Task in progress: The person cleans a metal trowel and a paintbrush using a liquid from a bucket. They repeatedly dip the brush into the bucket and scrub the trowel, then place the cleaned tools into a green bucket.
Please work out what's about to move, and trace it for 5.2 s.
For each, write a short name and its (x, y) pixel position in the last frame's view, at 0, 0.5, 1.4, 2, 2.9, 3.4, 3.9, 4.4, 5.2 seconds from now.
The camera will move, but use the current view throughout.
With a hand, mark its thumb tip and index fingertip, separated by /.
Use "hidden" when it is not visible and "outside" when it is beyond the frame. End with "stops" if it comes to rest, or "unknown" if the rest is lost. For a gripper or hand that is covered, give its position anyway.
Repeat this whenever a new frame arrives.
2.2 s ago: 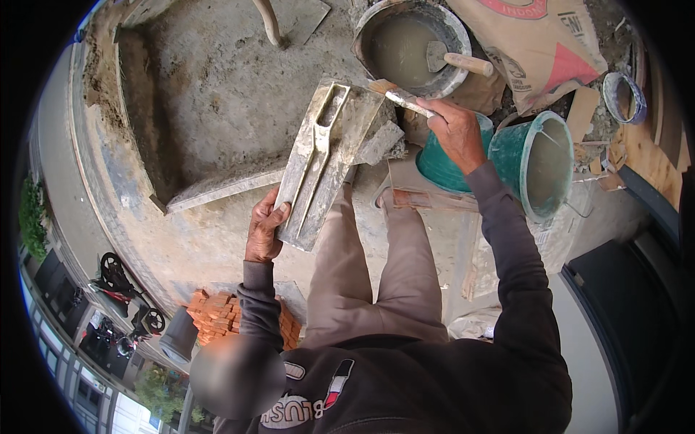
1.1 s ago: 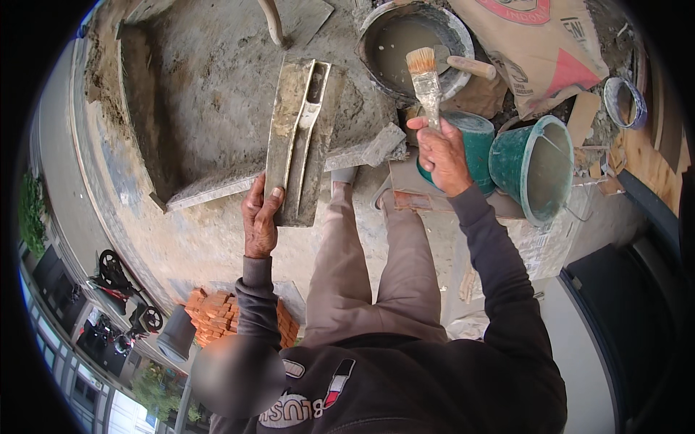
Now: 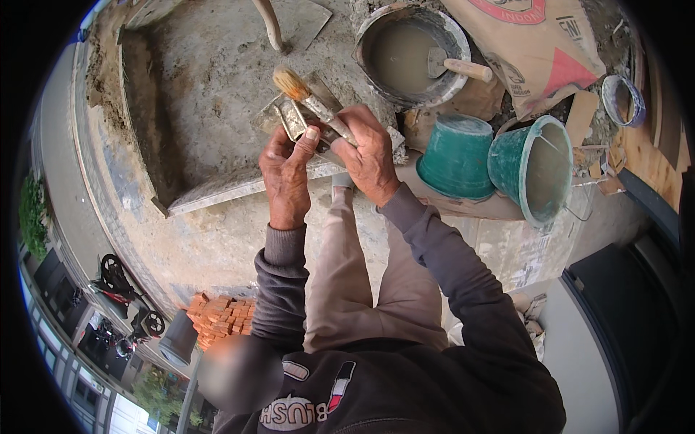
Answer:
rectangular plastering trowel: (299, 119) (295, 140) (295, 134) (289, 146) (275, 151) (266, 160) (278, 151) (289, 148) (278, 141)
paintbrush: (315, 105) (417, 70) (365, 104) (323, 128) (328, 118) (354, 112) (411, 74) (335, 119) (386, 92)
left hand: (312, 130)/(312, 121) (247, 149)/(261, 148) (251, 171)/(257, 164) (239, 190)/(248, 184) (237, 194)/(247, 192) (223, 210)/(232, 202) (230, 201)/(237, 195) (249, 202)/(256, 197) (231, 200)/(235, 195)
right hand: (345, 133)/(341, 114) (424, 86)/(422, 72) (381, 129)/(370, 105) (357, 152)/(339, 128) (359, 138)/(340, 116) (383, 126)/(367, 105) (428, 76)/(420, 69) (378, 136)/(354, 120) (399, 127)/(394, 113)

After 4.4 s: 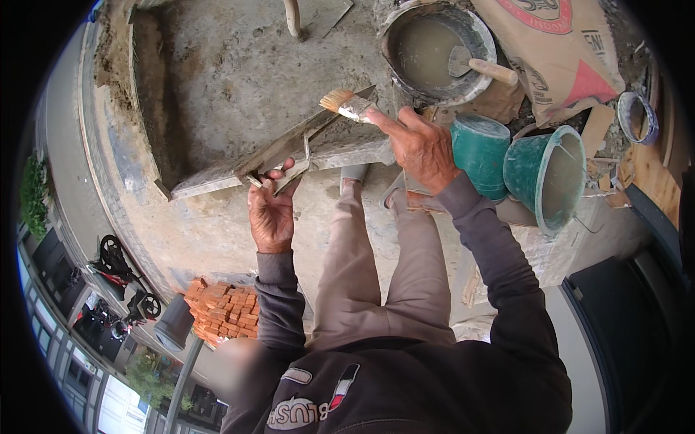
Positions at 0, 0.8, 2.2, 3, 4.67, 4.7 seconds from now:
rectangular plastering trowel: (305, 136) (293, 128) (331, 161) (335, 153) (320, 132) (319, 132)
paintbrush: (356, 109) (409, 86) (437, 67) (396, 98) (361, 121) (362, 120)
left hand: (260, 190)/(267, 185) (239, 187)/(244, 181) (323, 181)/(308, 166) (327, 185)/(313, 162) (292, 150)/(314, 137) (290, 151)/(312, 137)
right hand: (399, 131)/(377, 111) (420, 122)/(415, 108) (448, 81)/(446, 70) (426, 126)/(407, 98) (402, 146)/(376, 125) (401, 150)/(373, 130)

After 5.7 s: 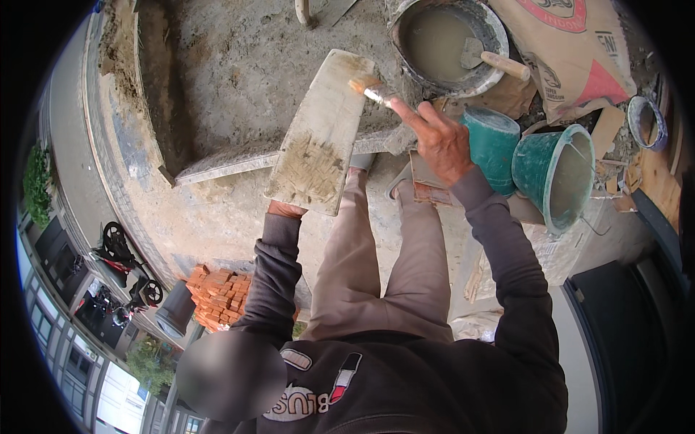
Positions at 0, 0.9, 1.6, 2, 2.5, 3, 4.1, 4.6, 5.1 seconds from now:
rectangular plastering trowel: (323, 132) (325, 137) (304, 125) (292, 124) (324, 134) (335, 134) (291, 119) (261, 106) (259, 102)
paintbrush: (377, 97) (392, 74) (349, 164) (348, 181) (334, 150) (328, 162) (454, 56) (375, 106) (359, 118)
left hand: (283, 158)/(306, 143) (285, 161)/(305, 147) (283, 150)/(304, 135) (278, 139)/(295, 125) (323, 165)/(327, 150) (325, 161)/(331, 144) (280, 140)/(299, 129) (301, 119)/(285, 106) (303, 121)/(297, 109)
right hand: (423, 126)/(393, 103) (425, 108)/(408, 78) (399, 191)/(371, 167) (403, 204)/(375, 184) (377, 175)/(347, 156) (378, 181)/(345, 165) (461, 63)/(459, 55) (430, 129)/(405, 102) (413, 140)/(392, 110)

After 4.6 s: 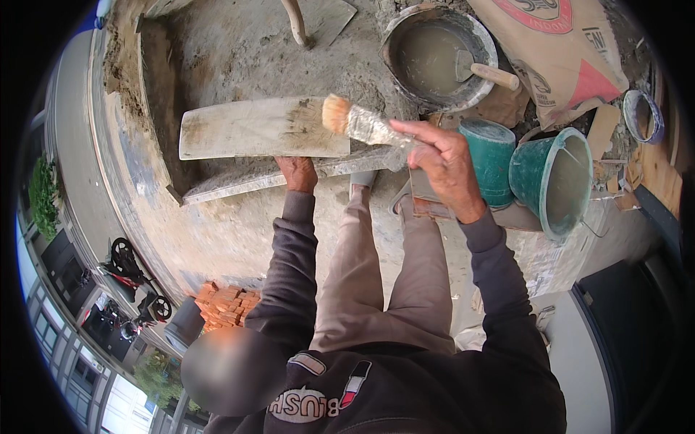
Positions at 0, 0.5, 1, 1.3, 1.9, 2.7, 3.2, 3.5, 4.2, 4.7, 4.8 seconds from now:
rectangular plastering trowel: (264, 128) (262, 125) (260, 130) (253, 139) (258, 130) (241, 143) (265, 134) (273, 142) (259, 160) (298, 162) (306, 151)
paintbrush: (369, 127) (355, 139) (356, 129) (383, 117) (361, 128) (382, 139) (355, 143) (339, 184) (445, 90) (469, 79) (469, 79)
left hand: (303, 140)/(287, 128) (305, 142)/(299, 130) (306, 150)/(304, 137) (295, 159)/(293, 144) (300, 160)/(298, 145) (285, 158)/(282, 143) (305, 143)/(298, 124) (305, 141)/(304, 121) (259, 177)/(254, 179) (283, 168)/(287, 166) (291, 158)/(296, 157)
right hand: (422, 147)/(397, 122) (407, 157)/(385, 130) (409, 149)/(387, 129) (421, 147)/(403, 121) (414, 160)/(388, 134) (424, 162)/(400, 137) (399, 184)/(380, 152) (391, 219)/(370, 189) (457, 108)/(454, 91) (431, 57)/(427, 52) (431, 49)/(429, 50)

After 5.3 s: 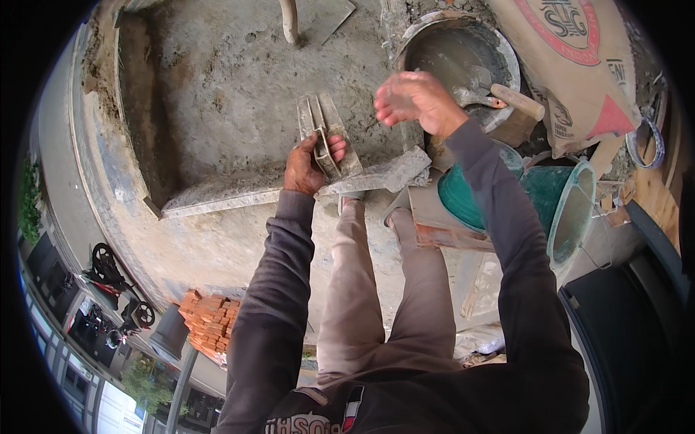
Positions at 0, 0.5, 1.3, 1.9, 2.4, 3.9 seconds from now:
rectangular plastering trowel: (328, 137) (342, 130) (348, 131) (346, 139) (328, 135) (321, 146)
left hand: (312, 133)/(327, 131) (320, 124)/(331, 129) (333, 134)/(338, 137) (336, 138)/(341, 141) (338, 144)/(336, 139) (329, 168)/(320, 149)
right hand: (392, 84)/(382, 92) (432, 74)/(424, 68) (440, 76)/(435, 69) (363, 118)/(352, 120) (443, 76)/(439, 70) (365, 106)/(357, 103)

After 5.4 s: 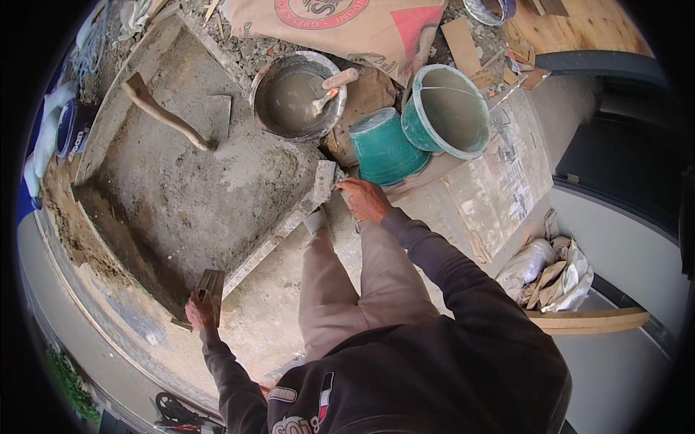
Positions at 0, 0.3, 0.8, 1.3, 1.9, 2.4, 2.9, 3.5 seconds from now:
rectangular plastering trowel: (208, 297) (229, 312) (249, 337) (248, 328) (255, 336) (235, 316) (250, 321) (248, 307)
green bucket with wire handle: (445, 113) (445, 113) (445, 113) (451, 114) (497, 108) (511, 94) (490, 97) (467, 99)
left hand: (208, 291)/(198, 290) (222, 315)/(215, 313) (234, 336)/(232, 340) (238, 334)/(240, 339) (244, 341)/(244, 345) (228, 333)/(222, 331) (243, 335)/(237, 334) (239, 324)/(235, 324)
right hand: (355, 195)/(345, 184) (407, 213)/(401, 199) (452, 214)/(452, 200) (491, 121)/(487, 112) (542, 95)/(538, 97) (566, 81)/(560, 81) (539, 87)/(533, 87) (509, 86)/(508, 87)

